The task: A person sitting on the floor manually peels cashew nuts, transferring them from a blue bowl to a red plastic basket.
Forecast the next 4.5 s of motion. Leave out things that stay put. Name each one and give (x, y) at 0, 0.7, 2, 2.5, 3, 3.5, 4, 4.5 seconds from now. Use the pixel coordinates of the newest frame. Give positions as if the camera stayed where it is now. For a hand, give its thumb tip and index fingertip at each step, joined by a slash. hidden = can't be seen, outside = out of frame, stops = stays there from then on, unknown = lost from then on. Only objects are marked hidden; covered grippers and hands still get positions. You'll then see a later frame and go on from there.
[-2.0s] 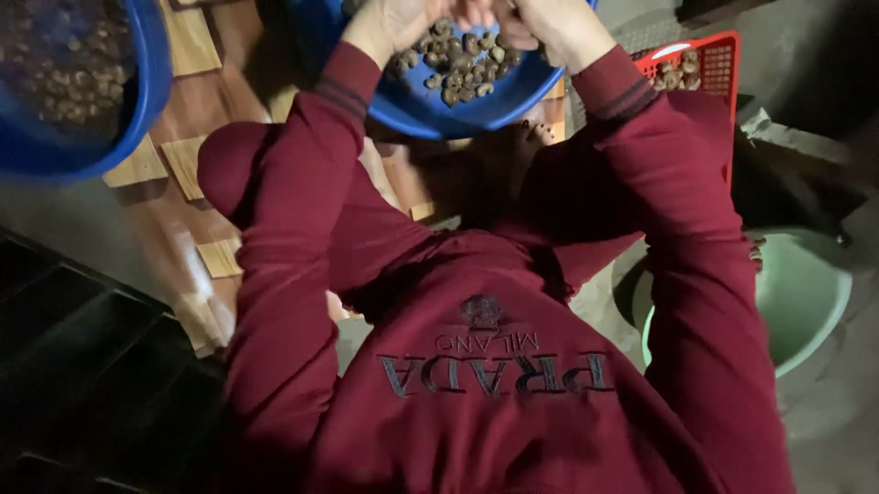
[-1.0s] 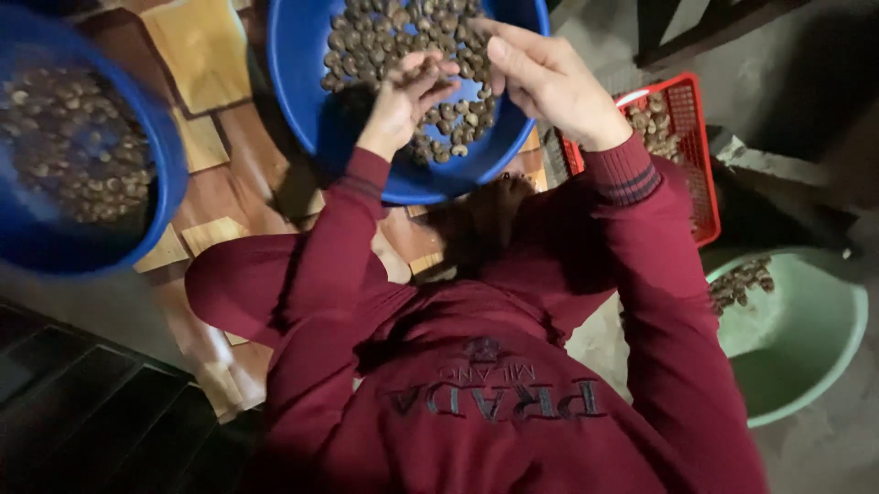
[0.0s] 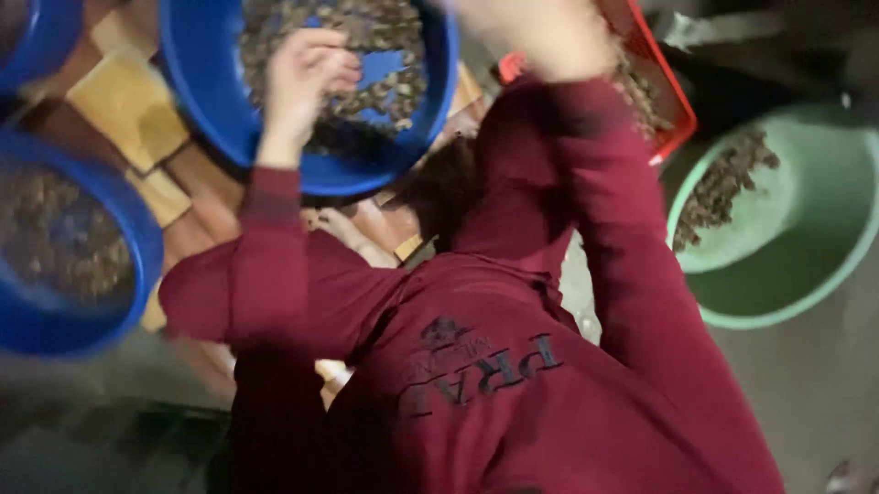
small dark knife: hidden hidden (399, 57) (347, 34) (347, 60) (337, 61) stops
brown cashew nut: hidden hidden (356, 12) (304, 36) (297, 28) (303, 28) (291, 23) (297, 36)
left hand: (336, 70)/(338, 48) (380, 123)/(379, 127) (358, 33)/outside (293, 51)/(286, 25) (297, 51)/(284, 20) (302, 46)/(291, 20) (297, 45)/(280, 16) (293, 51)/(284, 32)

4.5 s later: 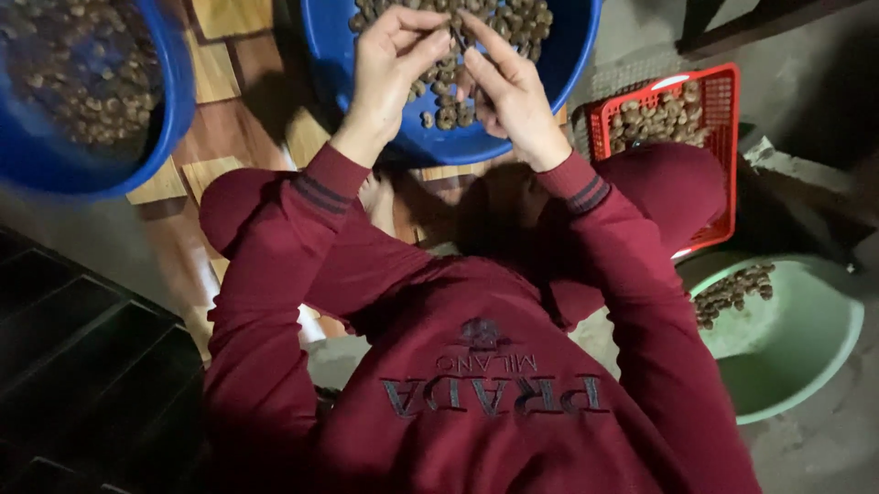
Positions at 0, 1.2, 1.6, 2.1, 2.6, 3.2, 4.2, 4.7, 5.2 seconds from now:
small dark knife: (477, 69) (477, 73) (494, 82) (479, 92) (486, 101) (493, 90) (461, 44) hidden hidden
brown cashew nut: (452, 30) (448, 51) hidden hidden hidden hidden hidden hidden hidden
left hand: (441, 42)/(441, 21) (435, 39)/(444, 43) (436, 46)/(432, 47) (427, 47)/(425, 46) (433, 71)/(438, 60) (396, 104)/(399, 90) outside (725, 50)/(722, 53) unknown
right hand: (477, 53)/(468, 12) (470, 62)/(456, 29) (484, 47)/(462, 50) (474, 63)/(457, 28) (477, 61)/(454, 59) (499, 40)/(471, 26) (467, 3)/outside (570, 11)/outside (695, 51)/outside

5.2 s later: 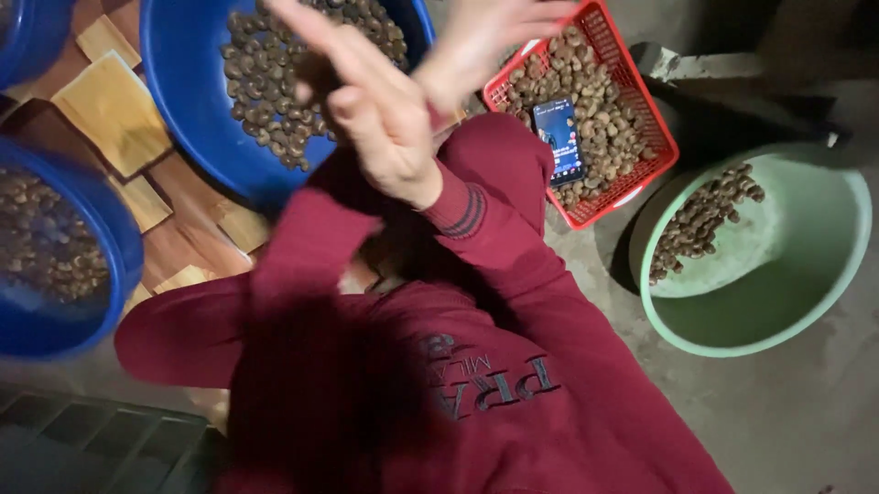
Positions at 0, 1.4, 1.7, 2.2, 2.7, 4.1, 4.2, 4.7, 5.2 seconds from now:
small dark knife: hidden (259, 140) (273, 138) (264, 139) (264, 133) (267, 129) (269, 122) (266, 134) (264, 132)
brown cashew nut: hidden (213, 121) (215, 115) (221, 110) (228, 121) (234, 109) (235, 111) (221, 102) (223, 100)
right hand: (340, 93)/(296, 9) (255, 141)/(225, 96) (259, 128)/(235, 101) (256, 135)/(228, 89) (261, 131)/(232, 96) (259, 128)/(238, 87) (262, 120)/(238, 91) (257, 133)/(236, 87) (258, 131)/(237, 83)

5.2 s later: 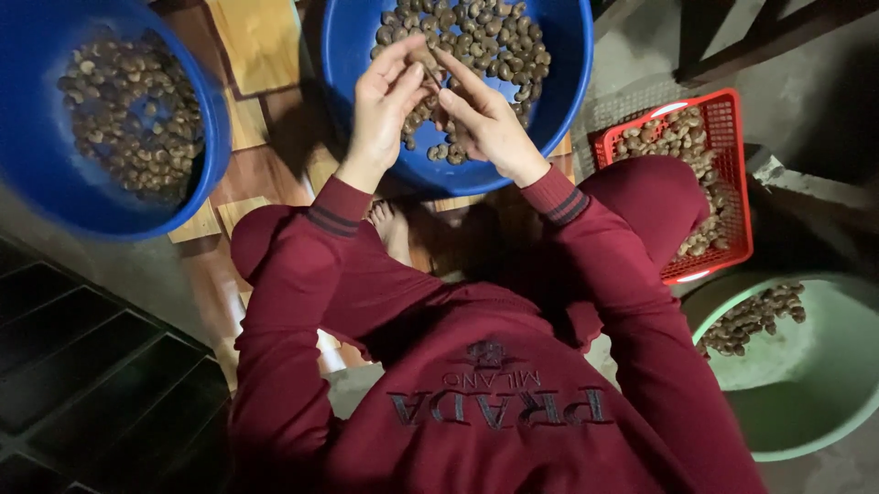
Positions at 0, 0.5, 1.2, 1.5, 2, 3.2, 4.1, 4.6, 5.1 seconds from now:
small dark knife: (445, 99) (451, 99) (465, 96) (460, 102) (455, 107) (734, 107) (571, 107) (486, 107) (486, 117)
brown cashew nut: hidden hidden hidden hidden hidden hidden (495, 68) (457, 80) (453, 75)
left hand: (419, 73)/(419, 36) (423, 77)/(422, 49) (414, 66)/(419, 43) (421, 72)/(418, 50) (404, 70)/(407, 52) (460, 146)/(469, 136) (482, 99)/(487, 57) (457, 95)/(453, 72) (449, 92)/(445, 81)
right hand: (446, 95)/(442, 49) (453, 90)/(445, 46) (459, 84)/(445, 49) (458, 83)/(447, 46) (450, 89)/(442, 52) (693, 107)/(712, 88) (535, 100)/(527, 51) (486, 95)/(475, 63) (483, 91)/(466, 63)

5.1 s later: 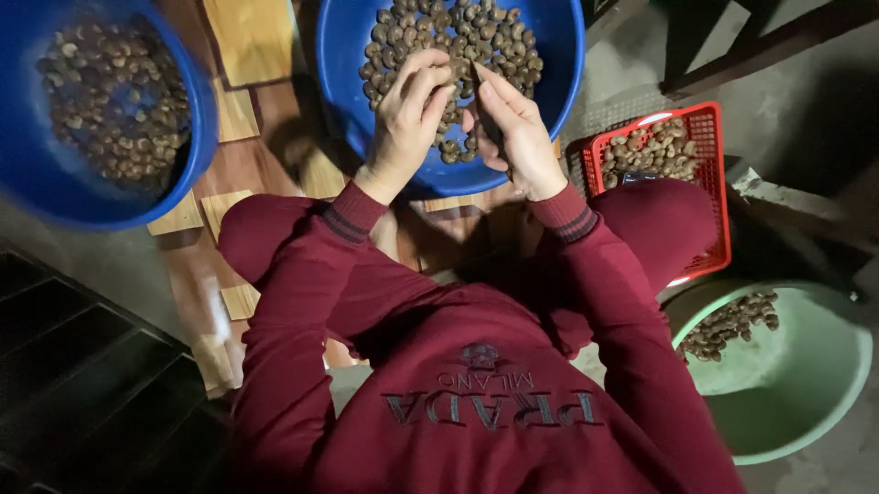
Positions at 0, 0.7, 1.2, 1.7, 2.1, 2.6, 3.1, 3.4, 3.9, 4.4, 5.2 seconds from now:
left hand: (451, 88)/(448, 76) (452, 90)/(442, 42) (446, 93)/(437, 27) (444, 79)/(437, 45) (448, 90)/(449, 44) (448, 89)/(449, 49) (448, 84)/(460, 53) (447, 83)/(455, 48) (444, 80)/(450, 44) (440, 75)/(446, 46) (441, 73)/(446, 50)
right hand: (485, 90)/(469, 60) (484, 90)/(471, 57) (470, 100)/(467, 51) (477, 98)/(464, 61) (475, 97)/(467, 52) (478, 95)/(465, 58) (492, 87)/(471, 58) (489, 89)/(470, 60) (478, 97)/(468, 58) (486, 89)/(467, 60) (484, 91)/(468, 56)

